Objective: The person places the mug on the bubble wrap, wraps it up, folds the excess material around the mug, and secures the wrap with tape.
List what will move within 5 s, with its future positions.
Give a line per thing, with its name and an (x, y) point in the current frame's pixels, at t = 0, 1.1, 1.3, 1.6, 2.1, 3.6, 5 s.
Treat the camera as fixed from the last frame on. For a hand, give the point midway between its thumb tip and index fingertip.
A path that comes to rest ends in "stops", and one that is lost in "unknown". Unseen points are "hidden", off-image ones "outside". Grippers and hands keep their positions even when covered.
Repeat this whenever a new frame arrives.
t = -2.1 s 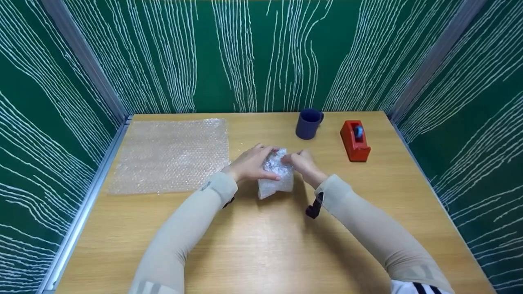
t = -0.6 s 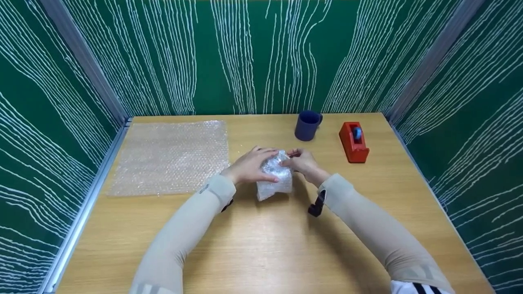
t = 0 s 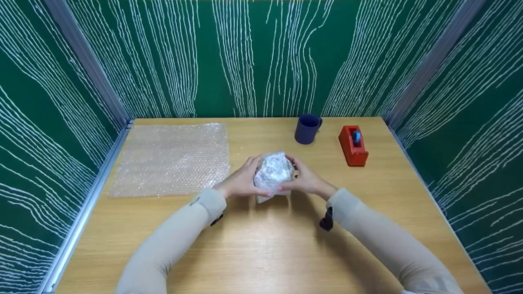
white bubble-wrapped bundle: (274, 175) (275, 150) (274, 144) (273, 139) (272, 132) stops
bubble wrap sheet: (173, 159) (173, 159) (173, 159) (173, 159) (173, 159) (174, 157) (189, 166)
left hand: (279, 171) (278, 150) (276, 148) (268, 149) (259, 154) (198, 168) (201, 190)
right hand: (291, 168) (292, 144) (293, 140) (292, 134) (293, 127) (287, 139) (273, 170)

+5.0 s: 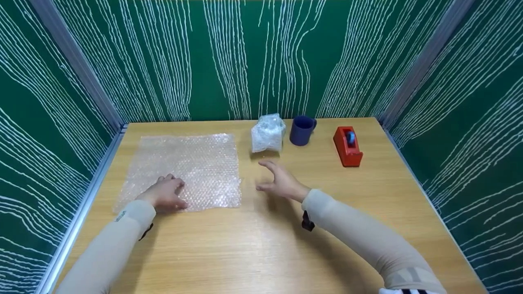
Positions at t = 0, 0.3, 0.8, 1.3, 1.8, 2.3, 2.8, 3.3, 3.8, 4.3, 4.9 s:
bubble wrap sheet: (184, 170) (191, 175) (195, 179) (195, 180) (200, 187) (211, 196) (225, 201) (243, 201) (258, 201) (265, 203) (265, 202)
left hand: (197, 193) (201, 199) (191, 190) (179, 190) (178, 190) (174, 181) (184, 181) (199, 181) (212, 182) (219, 183) (220, 184)
right hand: (268, 173) (260, 180) (249, 189) (248, 199) (256, 208) (270, 216) (275, 203) (288, 196) (302, 194) (310, 187) (316, 152)

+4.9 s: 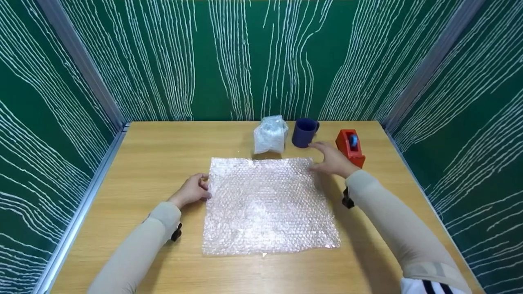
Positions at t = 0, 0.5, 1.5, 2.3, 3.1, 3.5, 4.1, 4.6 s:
dark blue mug: (304, 132) (304, 132) (304, 132) (303, 139) (301, 137) (297, 145) (286, 158) (275, 176)
right hand: (319, 155) (321, 140) (314, 131) (315, 140) (316, 140) (314, 149) (305, 164) (294, 182)

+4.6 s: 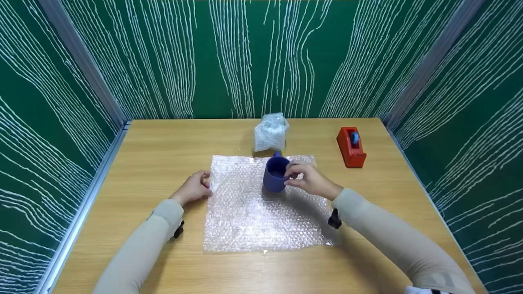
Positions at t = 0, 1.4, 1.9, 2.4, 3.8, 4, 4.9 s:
dark blue mug: (276, 174) (269, 188) stops
left hand: (222, 182) (224, 169) (232, 158) (241, 153) (281, 177) (284, 182) (279, 172)
right hand: (295, 179) (286, 180) (283, 182) (282, 182) (292, 166) (291, 171) (292, 179)

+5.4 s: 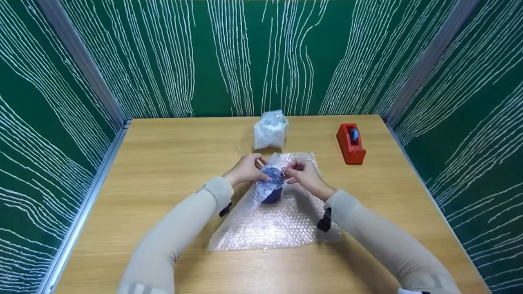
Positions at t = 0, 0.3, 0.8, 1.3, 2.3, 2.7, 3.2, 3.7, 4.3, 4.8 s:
bubble wrap sheet: (274, 206) (275, 206) (276, 205) (277, 205) (277, 206) (276, 206) (275, 204) (273, 203) (271, 201) (263, 203)
right hand: (295, 169) (297, 169) (300, 172) (309, 188) (328, 220) (328, 221) (326, 203) (323, 188) (316, 174) (306, 171)

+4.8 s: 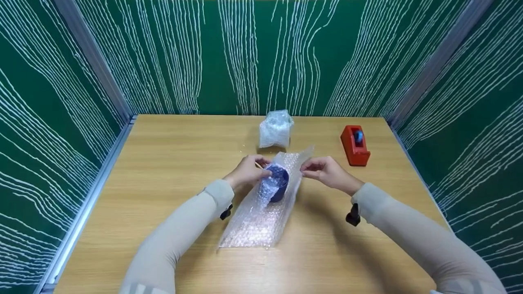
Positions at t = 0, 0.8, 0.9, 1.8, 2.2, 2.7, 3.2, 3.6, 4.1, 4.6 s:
left hand: (282, 167) (276, 156) (277, 158) (271, 166) (271, 167) (278, 166) (280, 169) stops
right hand: (311, 171) (296, 158) (295, 157) (286, 176) (285, 185) (284, 185) (284, 187) (283, 189) (288, 180) (298, 169)

